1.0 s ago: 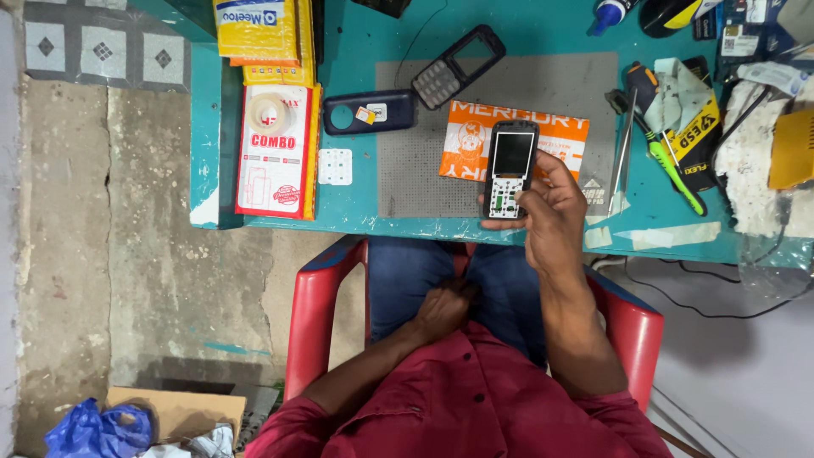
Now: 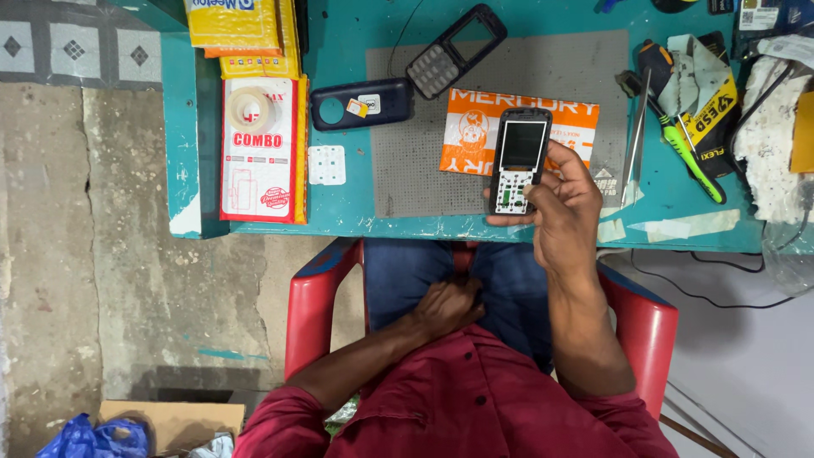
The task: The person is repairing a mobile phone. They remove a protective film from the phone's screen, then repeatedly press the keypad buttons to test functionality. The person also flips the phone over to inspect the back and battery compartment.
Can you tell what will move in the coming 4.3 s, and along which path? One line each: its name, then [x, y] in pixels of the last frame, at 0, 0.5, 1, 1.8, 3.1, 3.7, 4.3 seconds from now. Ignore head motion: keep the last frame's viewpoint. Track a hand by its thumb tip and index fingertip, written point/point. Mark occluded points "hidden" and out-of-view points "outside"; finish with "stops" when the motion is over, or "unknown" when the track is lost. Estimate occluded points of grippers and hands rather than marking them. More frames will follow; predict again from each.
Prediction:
black keypad phone without front cover: [519, 163] [517, 163] [521, 159] [519, 160] [520, 153] [532, 148] [526, 133]
left hand: [483, 309]/[478, 286] [482, 302]/[479, 296] [470, 316]/[470, 295] [457, 359]/[480, 335] [453, 185]/[460, 165] [459, 167]/[458, 137] [461, 167]/[455, 133]
right hand: [529, 189]/[530, 139] [527, 191]/[530, 139] [530, 186]/[534, 133] [530, 186]/[533, 137] [534, 177]/[532, 130] [545, 171]/[536, 122] [540, 133]/[526, 104]

